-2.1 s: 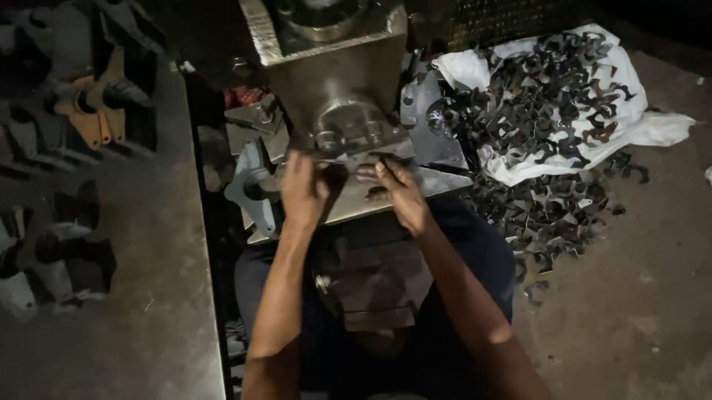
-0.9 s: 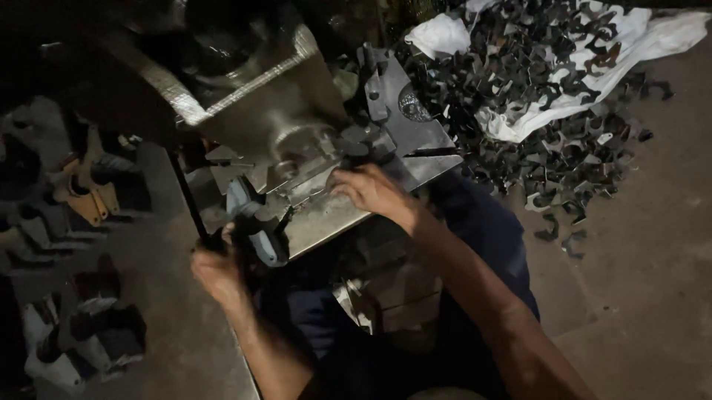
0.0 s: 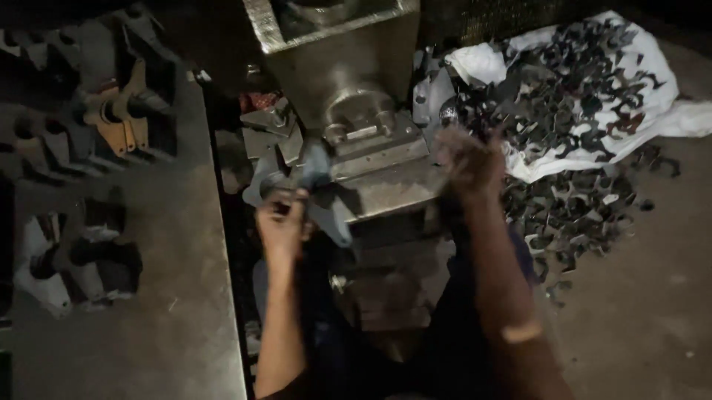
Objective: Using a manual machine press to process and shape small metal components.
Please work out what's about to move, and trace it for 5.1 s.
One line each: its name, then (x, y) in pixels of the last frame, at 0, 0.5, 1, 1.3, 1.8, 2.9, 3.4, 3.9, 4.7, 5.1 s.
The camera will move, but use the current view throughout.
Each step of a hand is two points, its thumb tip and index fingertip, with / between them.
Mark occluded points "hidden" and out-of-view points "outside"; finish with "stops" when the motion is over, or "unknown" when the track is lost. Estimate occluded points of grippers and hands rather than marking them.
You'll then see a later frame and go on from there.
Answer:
grey notched metal plate: (309, 194) (342, 175) (338, 175) (358, 169) (335, 187) (377, 151) (381, 124) (482, 62) hidden hidden
grey notched metal plate: (259, 187) (259, 187) (259, 187) (259, 187) (259, 187) (259, 187) hidden hidden (351, 172) (347, 173)
left hand: (300, 196)/(295, 200) (323, 177)/(327, 190) (328, 189)/(323, 186) (345, 183)/(334, 165) (320, 185)/(312, 179) (249, 199)/(222, 197) unknown
right hand: (470, 139)/(438, 149) (357, 186)/(358, 203) (359, 179)/(363, 195) (385, 172)/(369, 191) (394, 184)/(379, 160) (381, 183)/(373, 168) (382, 145)/(398, 109) (482, 100)/(460, 93) (369, 184)/(363, 197) (365, 181)/(361, 196)

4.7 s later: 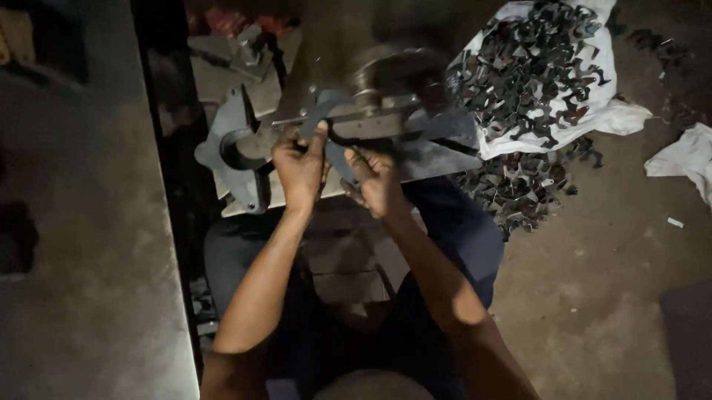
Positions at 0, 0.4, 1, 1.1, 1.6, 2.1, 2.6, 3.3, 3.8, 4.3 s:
grey notched metal plate: (324, 133) (319, 133) (348, 125) (339, 130) (342, 147) (337, 119) (351, 115) hidden hidden hidden
grey notched metal plate: (214, 153) (214, 153) (214, 153) (214, 153) (214, 153) (214, 153) (219, 126) (309, 151) (320, 136) (347, 138)
left hand: (321, 125)/(309, 149) (322, 159)/(315, 163) (332, 145)/(327, 116) (318, 139)/(318, 120) (334, 154)/(338, 141) (269, 147)/(261, 130) (209, 134)/(188, 147) (309, 138)/(308, 152) (312, 121)/(304, 141) (320, 145)/(326, 119)
right hand: (349, 151)/(339, 165) (345, 148)/(336, 163) (383, 141)/(365, 154) (387, 131)/(368, 132) (372, 157)/(362, 147) (357, 161)/(348, 141) (379, 133)/(404, 99) (418, 136)/(385, 143) (342, 147)/(336, 166) (386, 126)/(362, 138)

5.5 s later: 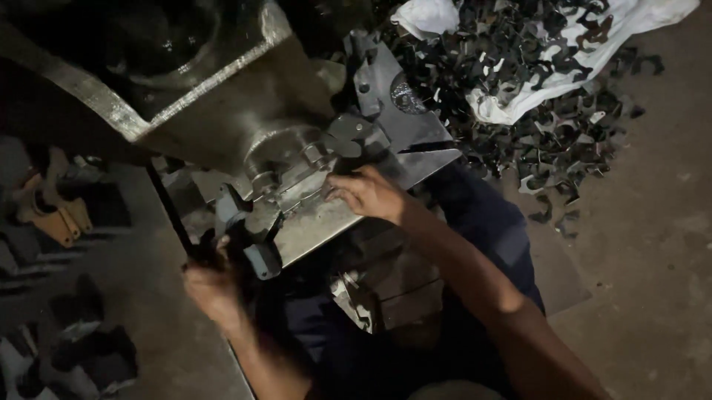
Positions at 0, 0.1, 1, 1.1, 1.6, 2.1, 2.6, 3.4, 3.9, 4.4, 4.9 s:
grey notched metal plate: (236, 228) (236, 228) (304, 214) (308, 207) (315, 186) (315, 189) (315, 195) (329, 158) (325, 161) hidden hidden
grey notched metal plate: hidden hidden (223, 233) (223, 233) (223, 233) (223, 233) (223, 233) (223, 233) (235, 219) (290, 216) (295, 194)
left hand: (224, 237)/(206, 247) (226, 235)/(215, 246) (286, 212)/(285, 226) (291, 202)/(293, 214) (289, 182)/(295, 196) (288, 212)/(273, 207) (290, 203)/(287, 196) (224, 232)/(194, 236) (218, 234)/(216, 247) (280, 214)/(278, 227) (276, 180)/(283, 198)
right hand: (343, 190)/(331, 179) (336, 189)/(325, 179) (423, 120)/(399, 126) (365, 172)/(359, 185) (321, 196)/(320, 211) (320, 179)/(308, 200) (357, 167)/(340, 165) (343, 187)/(333, 175) (331, 170)/(336, 139) (376, 140)/(374, 140) (312, 197)/(314, 210)

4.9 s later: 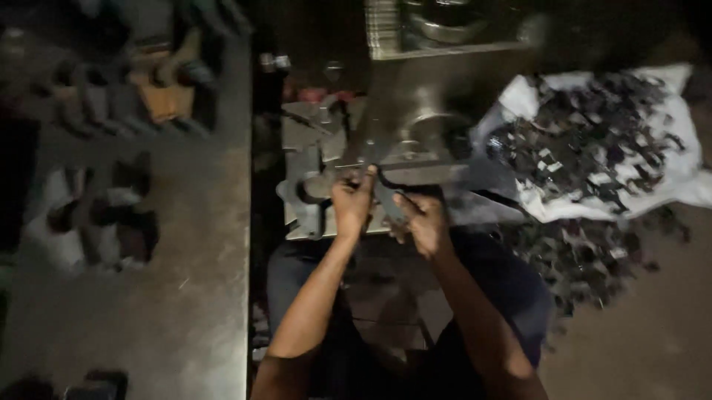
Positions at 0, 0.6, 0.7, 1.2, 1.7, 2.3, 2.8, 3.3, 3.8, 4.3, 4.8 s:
grey notched metal plate: (380, 187) (375, 171) (388, 168) (401, 180) (428, 168) (420, 165) hidden hidden hidden hidden hidden
grey notched metal plate: (290, 191) (290, 191) (290, 191) (290, 191) (290, 191) (305, 185) (376, 184) (379, 180) (378, 188) (391, 181) (404, 176)
left hand: (373, 166)/(368, 184) (364, 190)/(357, 167) (365, 185)/(365, 162) (380, 191)/(382, 187) (315, 186)/(295, 179) (324, 191)/(316, 190) (370, 165)/(366, 183) (370, 193)/(362, 193) (369, 184)/(370, 180) (368, 193)/(368, 186) (302, 185)/(296, 180)
right hand: (398, 197)/(390, 209) (411, 175)/(391, 193) (411, 177)/(399, 185) (412, 208)/(406, 200) (427, 199)/(426, 181) (451, 172)/(454, 163) (406, 198)/(396, 207) (411, 184)/(399, 192) (436, 183)/(420, 174) (420, 205)/(420, 190) (422, 205)/(422, 191)

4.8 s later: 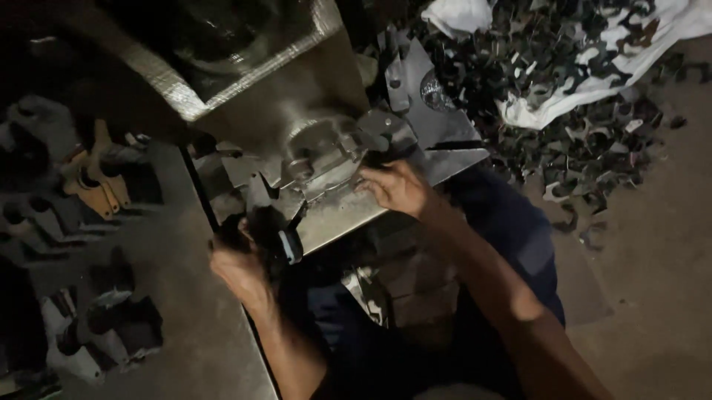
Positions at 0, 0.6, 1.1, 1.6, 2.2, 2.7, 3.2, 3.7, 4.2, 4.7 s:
grey notched metal plate: (264, 211) (254, 201) (253, 204) (317, 191) (316, 176) (340, 160) (339, 183) (343, 153) (339, 155) (353, 134)
grey notched metal plate: hidden hidden hidden (252, 212) (252, 212) (252, 212) (252, 212) (252, 212) (252, 212) (245, 197)
left hand: (240, 221)/(234, 218) (248, 216)/(239, 232) (231, 212)/(221, 228) (294, 195)/(297, 209) (295, 193)/(291, 194) (321, 188)/(309, 165) (321, 186)/(324, 186) (248, 219)/(225, 213) (250, 209)/(245, 228) (224, 220)/(225, 225)
right hand: (368, 184)/(361, 171) (371, 143)/(364, 131) (417, 119)/(393, 138) (339, 211)/(347, 225) (330, 180)/(336, 200) (352, 157)/(343, 185) (351, 205)/(345, 209) (356, 182)/(346, 174) (347, 164)/(341, 139) (378, 129)/(380, 128)

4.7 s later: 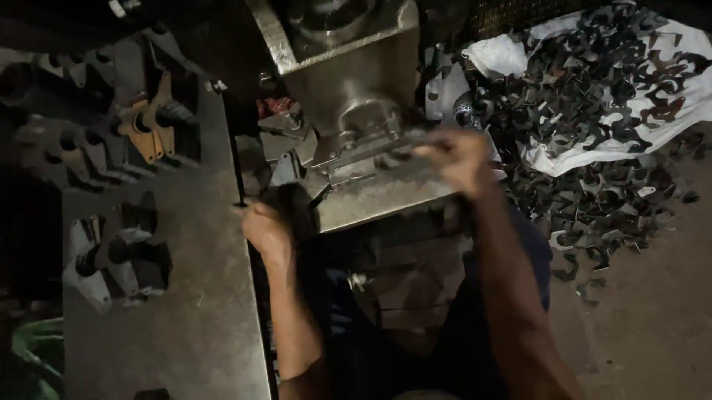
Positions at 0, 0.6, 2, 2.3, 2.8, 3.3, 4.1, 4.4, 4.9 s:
grey notched metal plate: (285, 183) (359, 181) (368, 197) (388, 180) (388, 165) (388, 135) hidden hidden hidden
grey notched metal plate: hidden (279, 198) (279, 198) (279, 198) (279, 198) (268, 186) (344, 182) (337, 175) (346, 175)
left hand: (261, 200)/(260, 205) (349, 187)/(351, 199) (360, 188)/(362, 186) (372, 195)/(374, 183) (286, 202)/(265, 196) (264, 202)/(260, 209) (345, 169)/(348, 188) (342, 180)/(346, 195) (345, 186)/(341, 185)
right hand: (430, 146)/(431, 146) (372, 196)/(372, 208) (411, 193)/(399, 186) (404, 186)/(393, 180) (404, 186)/(393, 173) (395, 153)/(404, 135) (375, 185)/(375, 203) (371, 179)/(377, 197) (370, 171)/(366, 180)

